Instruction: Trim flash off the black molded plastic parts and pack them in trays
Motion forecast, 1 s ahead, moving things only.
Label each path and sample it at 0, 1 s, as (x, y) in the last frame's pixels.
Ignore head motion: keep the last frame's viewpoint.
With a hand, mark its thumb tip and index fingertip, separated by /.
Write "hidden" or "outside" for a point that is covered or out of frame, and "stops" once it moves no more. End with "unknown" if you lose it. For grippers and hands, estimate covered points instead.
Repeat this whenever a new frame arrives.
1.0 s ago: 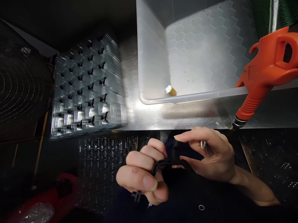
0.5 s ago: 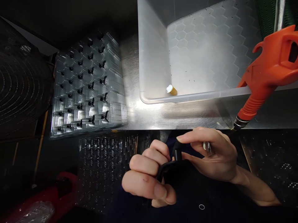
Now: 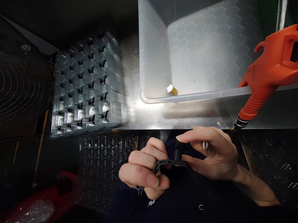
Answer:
cream utility knife: (205, 146) (172, 142)
left hand: (167, 193)/(152, 181) (134, 142)/(144, 135)
right hand: (173, 159)/(176, 144) (148, 170)/(153, 143)

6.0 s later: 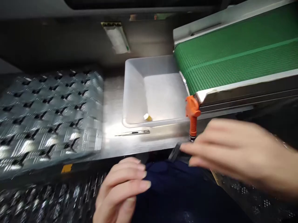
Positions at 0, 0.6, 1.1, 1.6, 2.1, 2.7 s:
black curved plastic part: hidden (114, 176) (128, 179) (136, 169) (146, 170) (147, 167)
cream utility knife: (134, 133) (131, 134) (129, 141) (136, 145) (154, 156) (158, 153)
left hand: (127, 195)/(148, 183) (120, 169)/(125, 166) (134, 173)/(136, 169) (144, 168)/(146, 162) (153, 166)/(156, 162) (153, 165)/(156, 160)
right hand: (197, 157)/(199, 161) (128, 142)/(123, 139) (130, 141)/(125, 140) unknown

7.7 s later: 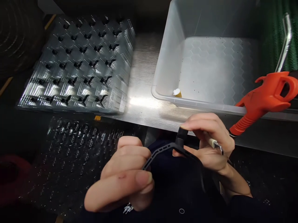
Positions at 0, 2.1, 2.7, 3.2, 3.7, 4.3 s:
black curved plastic part: (171, 146) (136, 146) (149, 164) (154, 157) (174, 145) (187, 165)
cream utility knife: (212, 142) hidden (211, 76) stops
small yellow tube with white tip: (177, 94) (177, 94) hidden hidden (228, 137) (201, 168)
right hand: (167, 146)/(178, 128) (154, 119)/(161, 48) (170, 100)/(177, 99) unknown

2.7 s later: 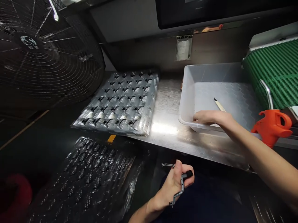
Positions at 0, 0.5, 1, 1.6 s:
black curved plastic part: (182, 181) (188, 173) (206, 161) (219, 189)
small yellow tube with white tip: hidden hidden (252, 153) (235, 193)
left hand: (177, 155)/(183, 187) (186, 145)/(184, 177) (208, 137)/(200, 168) (229, 166)/(219, 194)

